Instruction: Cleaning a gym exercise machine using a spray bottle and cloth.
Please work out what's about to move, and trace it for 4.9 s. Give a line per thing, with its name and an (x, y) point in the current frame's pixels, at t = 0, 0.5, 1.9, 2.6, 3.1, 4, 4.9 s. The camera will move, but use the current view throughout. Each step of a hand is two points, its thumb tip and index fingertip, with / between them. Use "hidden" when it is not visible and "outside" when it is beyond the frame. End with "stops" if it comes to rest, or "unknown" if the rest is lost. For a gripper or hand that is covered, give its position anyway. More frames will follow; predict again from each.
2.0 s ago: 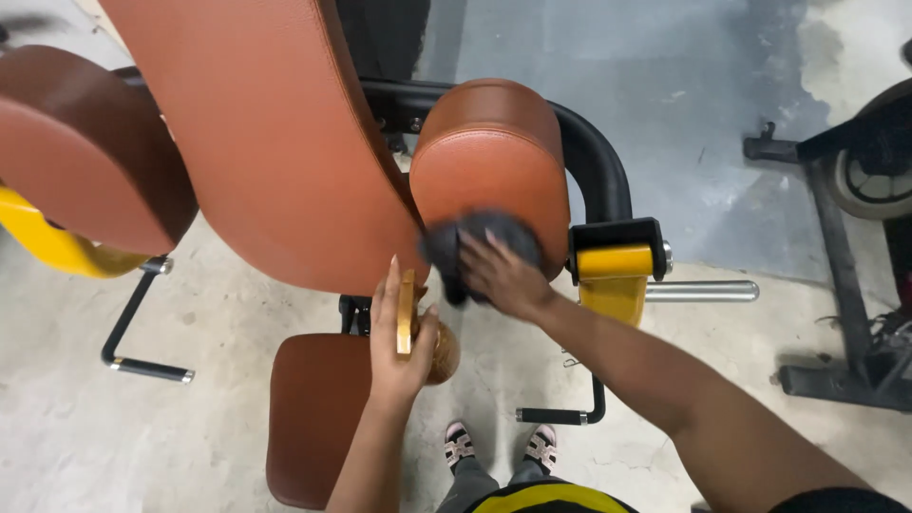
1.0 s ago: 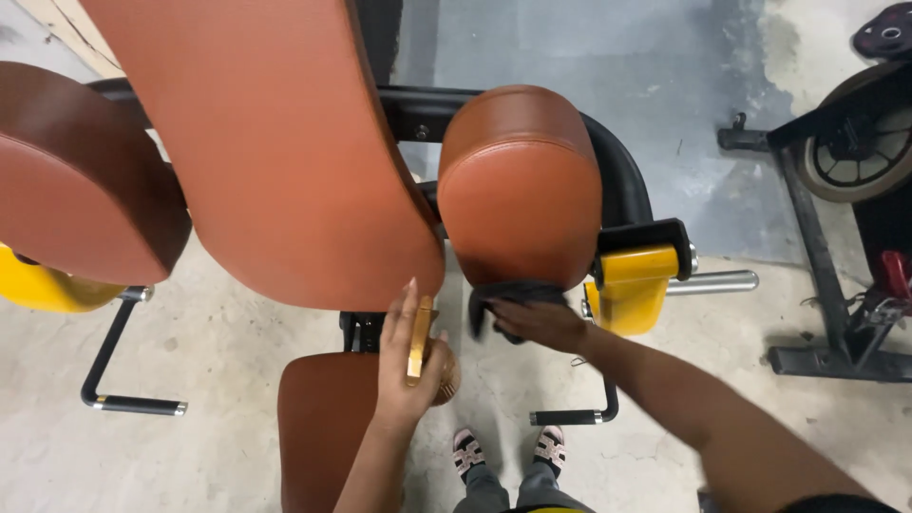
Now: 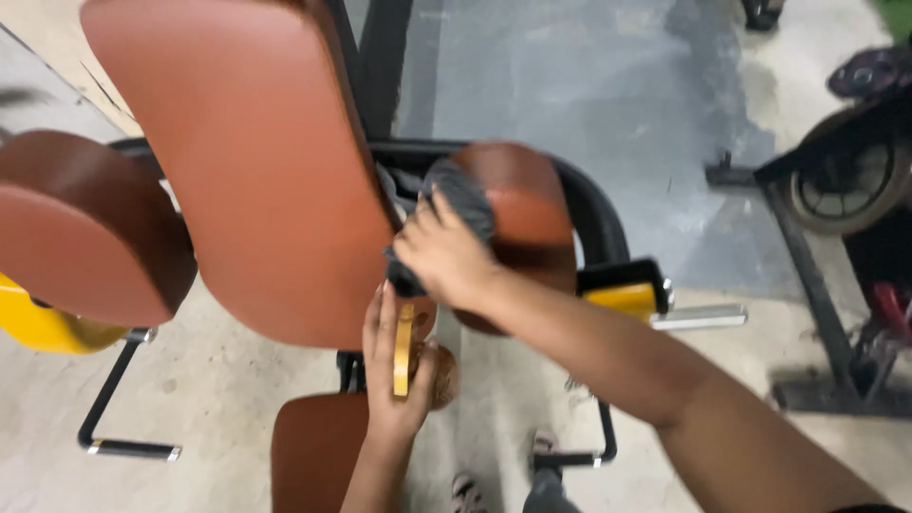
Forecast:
gold spray bottle: (420, 365) (430, 362) (525, 405) outside outside outside outside
dark gray cloth: (442, 217) (476, 175) (502, 335) (582, 289) (633, 374) (595, 403) (610, 410)
left hand: (429, 346)/(387, 287) (436, 339)/(383, 282) (523, 386)/(476, 344) (539, 491)/(504, 437) (581, 506)/(538, 454) outside/(583, 496) (657, 507)/(607, 469)
right hand: (422, 266)/(404, 234) (481, 175)/(468, 144) (515, 370)/(498, 362) (562, 336)/(558, 267) (654, 396)/(618, 388) (623, 416)/(596, 412) (631, 431)/(599, 421)

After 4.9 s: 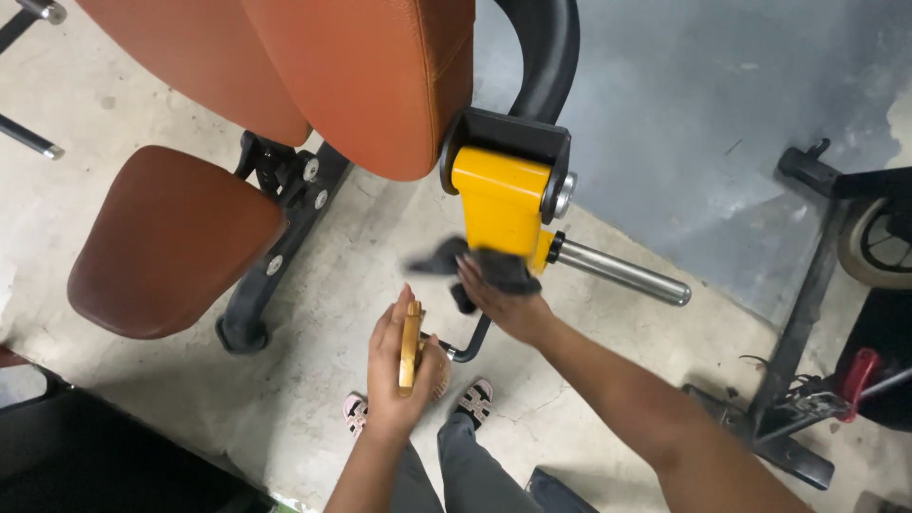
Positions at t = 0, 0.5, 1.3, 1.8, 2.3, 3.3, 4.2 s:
gold spray bottle: (419, 356) (466, 346) (608, 341) (606, 337) (597, 343) (618, 328) (580, 328)
dark gray cloth: (482, 271) (568, 264) (562, 273) (577, 249) (579, 284) (640, 368) (594, 260)
left hand: (431, 343)/(406, 288) (478, 334)/(462, 279) (613, 336)/(607, 304) (614, 331)/(612, 303) (600, 334)/(596, 308) (632, 322)/(628, 304) (589, 327)/(585, 287)
right hand: (488, 299)/(464, 274) (581, 271)/(593, 240) (558, 281)/(550, 267) (578, 267)/(582, 244) (585, 291)/(581, 258) (649, 373)/(648, 362) (584, 275)/(585, 242)

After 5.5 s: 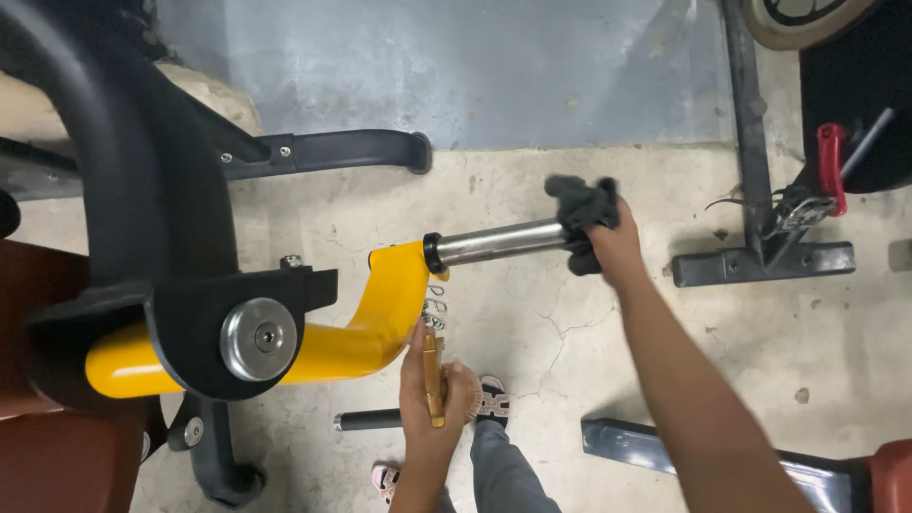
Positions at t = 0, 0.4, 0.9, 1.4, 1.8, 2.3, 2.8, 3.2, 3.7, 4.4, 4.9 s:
gold spray bottle: (443, 383) (432, 406) (415, 421) (421, 462) (340, 505) outside outside outside outside (389, 471) (416, 453)
dark gray cloth: (584, 217) (604, 206) (446, 245) (487, 334) (367, 368) (409, 300) (240, 365) (314, 354) (356, 338) (487, 392) (451, 387)
left hand: (454, 376)/(421, 328) (440, 392)/(410, 350) (417, 409)/(399, 379) (427, 445)/(403, 413) (344, 490)/(320, 451) outside/(236, 486) outside/(210, 497) outside/(211, 497) outside/(267, 494) (398, 480)/(393, 444) (426, 461)/(419, 437)
right hand: (576, 221)/(588, 197) (610, 194)/(606, 187) (436, 259)/(435, 228) (478, 327)/(463, 297) (336, 384)/(401, 340) (409, 312)/(410, 285) (230, 402)/(223, 378) (309, 388)/(286, 369) (355, 352)/(342, 334) (508, 385)/(499, 373) (449, 392)/(458, 372)

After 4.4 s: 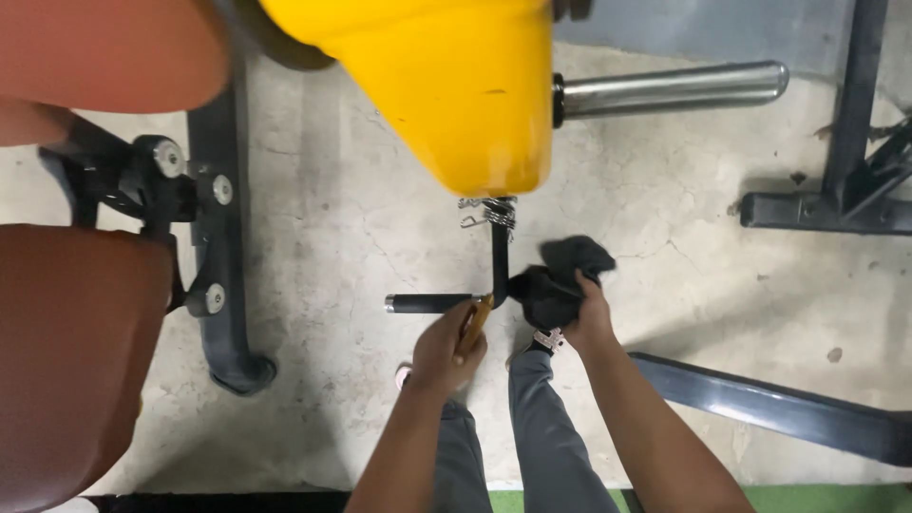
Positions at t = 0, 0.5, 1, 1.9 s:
gold spray bottle: (472, 329) (492, 324) (413, 367) (327, 374)
dark gray cloth: (559, 281) (519, 274) (491, 293) (474, 276)
left hand: (482, 337)/(476, 303) (504, 330)/(494, 310) (423, 358)/(406, 313) (341, 363)/(317, 320)
right hand: (584, 271)/(571, 262) (520, 275)/(526, 261) (508, 284)/(495, 276) (449, 309)/(453, 274)

